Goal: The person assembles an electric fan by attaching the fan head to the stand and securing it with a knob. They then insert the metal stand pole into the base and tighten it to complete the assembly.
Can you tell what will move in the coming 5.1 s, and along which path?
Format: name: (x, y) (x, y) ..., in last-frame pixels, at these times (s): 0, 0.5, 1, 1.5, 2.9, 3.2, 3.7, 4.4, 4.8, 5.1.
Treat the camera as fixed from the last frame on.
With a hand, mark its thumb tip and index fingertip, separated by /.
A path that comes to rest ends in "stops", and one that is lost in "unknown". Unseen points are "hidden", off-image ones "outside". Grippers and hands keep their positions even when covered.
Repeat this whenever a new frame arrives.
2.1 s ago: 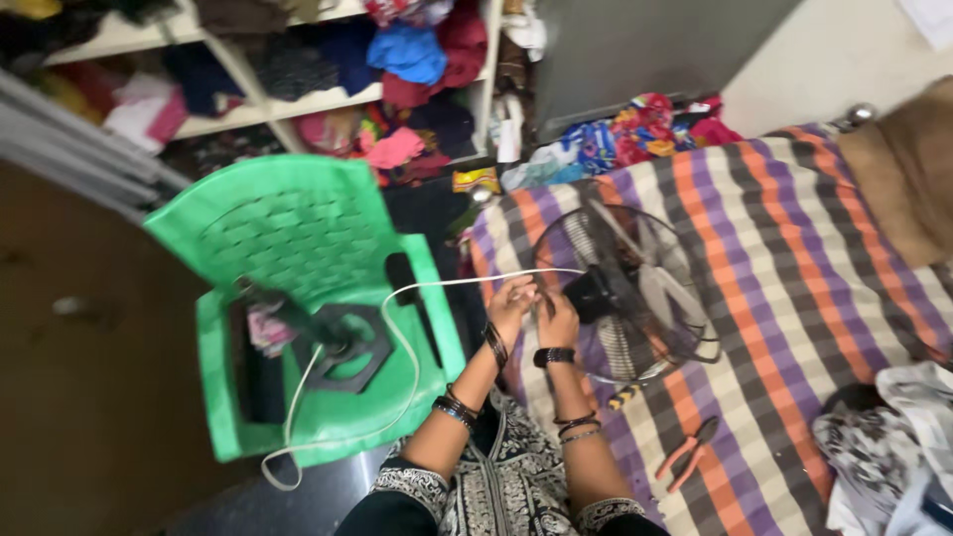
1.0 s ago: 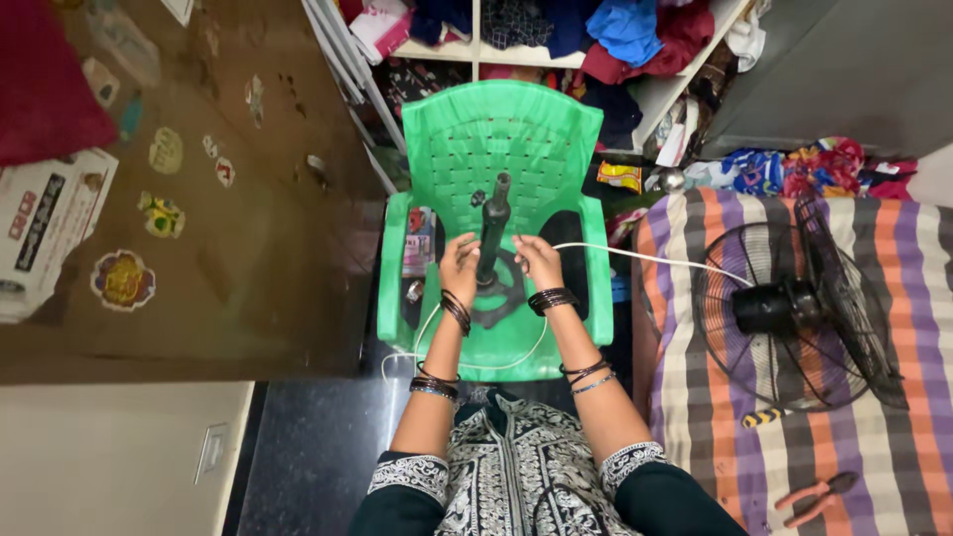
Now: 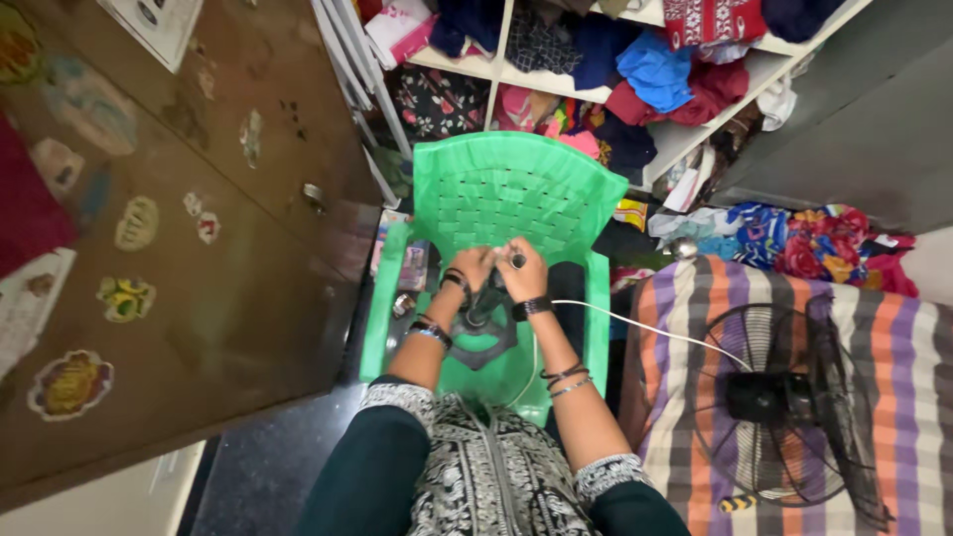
left hand: (496, 251)/(488, 255) (495, 261)/(495, 263) (499, 261)/(495, 265) (500, 260)/(496, 263) (480, 280)/(485, 277) (480, 278)/(487, 276) (485, 277)/(491, 275) (491, 275)/(506, 265) (490, 273)/(497, 272) (491, 275)/(494, 268)

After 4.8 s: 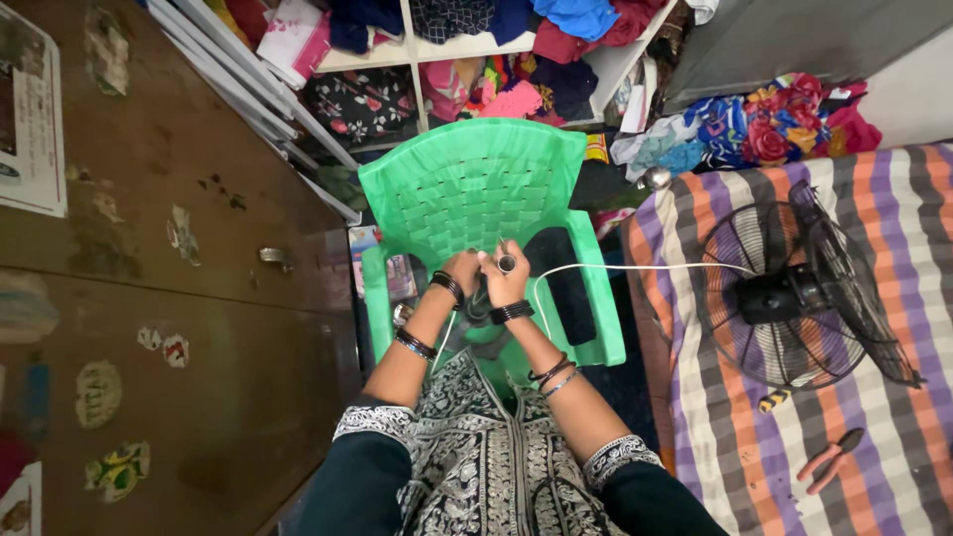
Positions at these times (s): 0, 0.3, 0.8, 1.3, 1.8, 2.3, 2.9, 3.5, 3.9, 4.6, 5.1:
black fan stand with hexagonal base: (478, 310) (478, 313) (494, 305) (507, 314) (507, 314) (495, 311) (491, 312) stops
metal stand pole: (506, 265) (501, 261) (489, 257) (507, 261) (507, 258) (508, 256) (505, 258) (502, 256) (505, 254) (511, 249) (514, 247)
black locking knob: hidden hidden (505, 317) (515, 294) (512, 291) (509, 288) (499, 299) (503, 292) (505, 300) (506, 298) hidden
left hand: (473, 273)/(480, 269) (475, 278)/(475, 269) (506, 299)/(506, 297) (496, 285)/(485, 280) (466, 236)/(482, 221) (517, 274)/(517, 249) (529, 269)/(508, 266) (526, 253)/(508, 252) (529, 254)/(509, 256) (536, 251)/(511, 258) (516, 246)/(519, 241)
right hand: (481, 254)/(499, 261) (474, 262)/(492, 261) (468, 269)/(485, 259) (551, 222)/(535, 236) (498, 266)/(494, 236) (504, 293)/(504, 287) (491, 302)/(507, 303) (491, 295)/(500, 293) (499, 290)/(497, 295) (508, 288)/(510, 285) (501, 275)/(507, 259)

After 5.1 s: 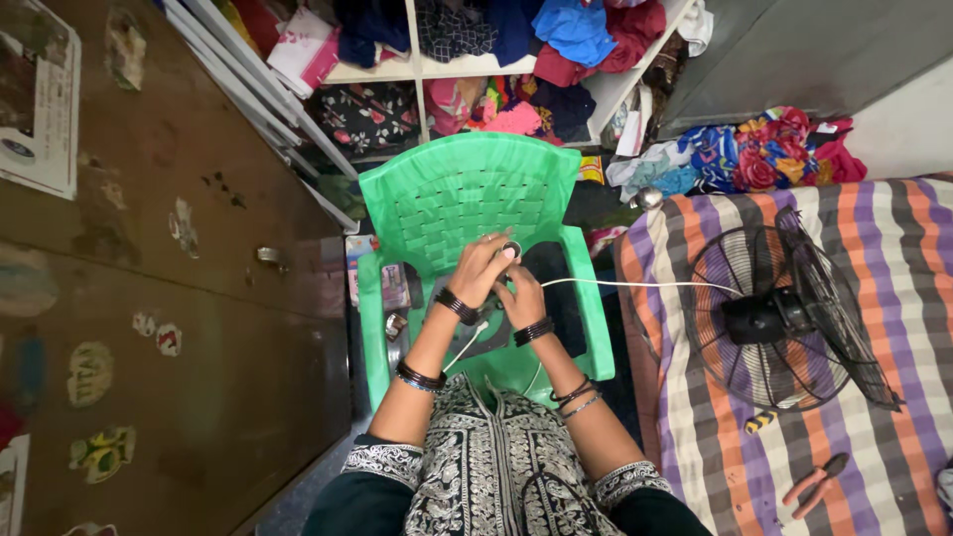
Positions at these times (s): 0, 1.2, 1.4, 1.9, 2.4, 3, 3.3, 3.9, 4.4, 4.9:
metal stand pole: (508, 255) (516, 228) (518, 220) (524, 224) (528, 226) (522, 223) (526, 222) (519, 222) stops
left hand: (508, 252)/(512, 247) (506, 276)/(496, 255) (510, 270)/(498, 247) (511, 279)/(496, 252) (487, 291)/(489, 264) (497, 283)/(488, 263) stops
right hand: (494, 282)/(501, 266) (518, 264)/(524, 233) (506, 286)/(506, 259) (496, 283)/(500, 265) (495, 284)/(498, 270) (505, 290)/(513, 278) (505, 294)/(494, 303) (510, 291)/(503, 295) (494, 306)/(507, 299) (501, 299)/(496, 301)

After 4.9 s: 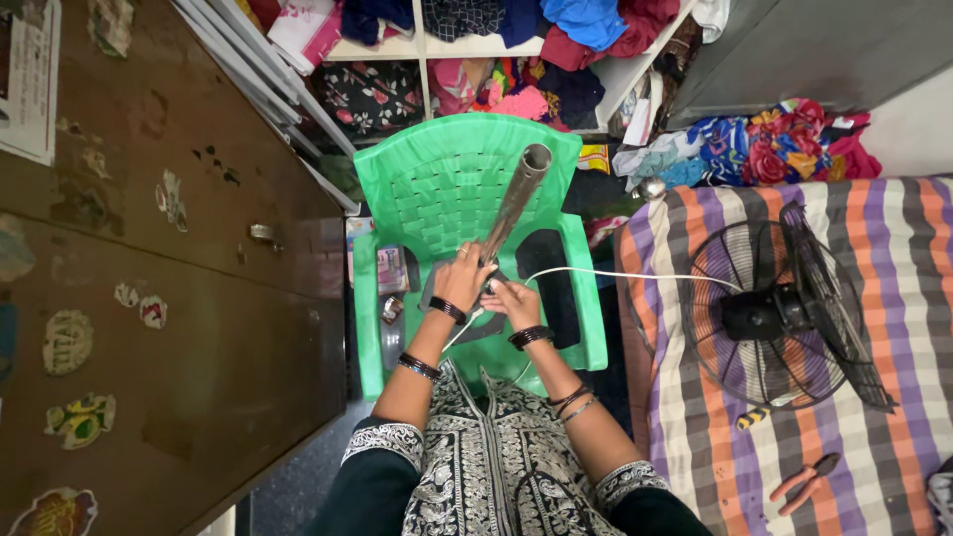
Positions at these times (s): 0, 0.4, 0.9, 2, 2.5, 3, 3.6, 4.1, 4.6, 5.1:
left hand: (493, 267)/(477, 244) (494, 267)/(479, 239) (493, 262)/(488, 240) (497, 257)/(492, 232) stops

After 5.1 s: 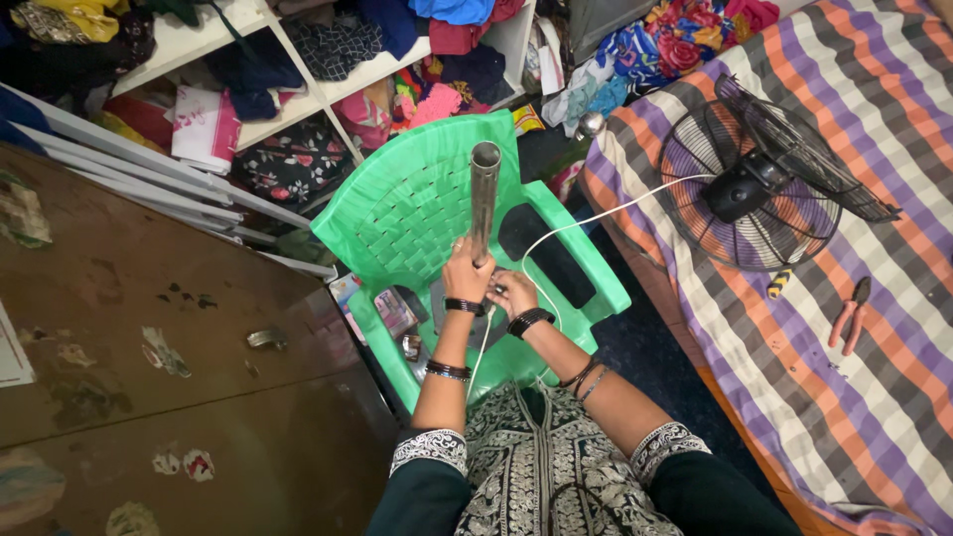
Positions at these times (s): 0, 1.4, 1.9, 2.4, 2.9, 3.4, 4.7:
metal stand pole: (482, 203) (484, 202) (485, 195) (486, 191) (485, 191) (490, 192) (473, 251)
left hand: (487, 253)/(474, 232) (488, 252)/(475, 231) (486, 250)/(473, 230) (485, 251)/(470, 229) (485, 253)/(470, 231) (491, 254)/(472, 232) (495, 281)/(464, 256)
right hand: (498, 273)/(496, 271) (502, 273)/(497, 276) (497, 274)/(498, 273) (500, 273)/(498, 270) (503, 286)/(506, 276) (492, 256)/(501, 240) (465, 248)/(486, 236)

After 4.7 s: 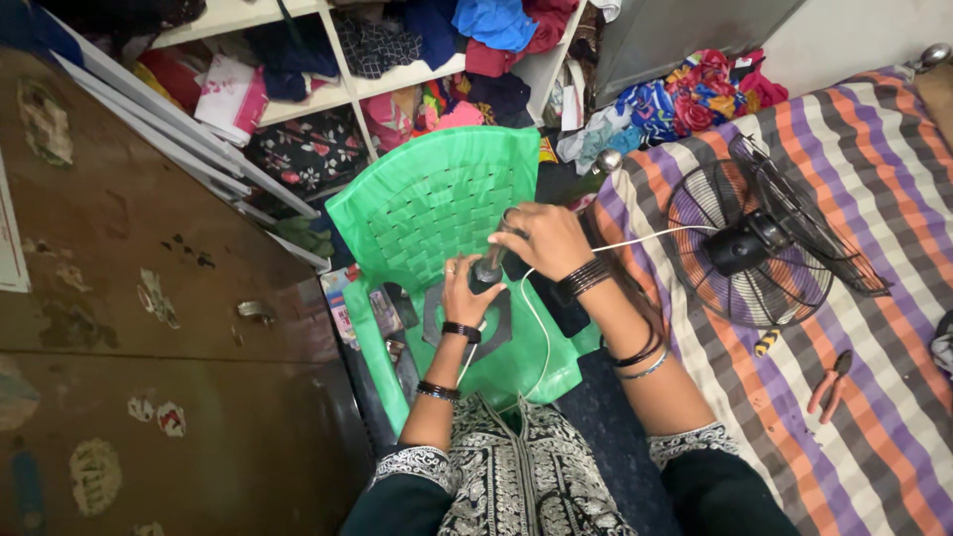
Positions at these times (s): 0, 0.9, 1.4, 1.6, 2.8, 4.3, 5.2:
metal stand pole: (499, 246) (489, 267) (489, 271) stops
right hand: (492, 241)/(512, 234) (488, 278)/(488, 271) stops

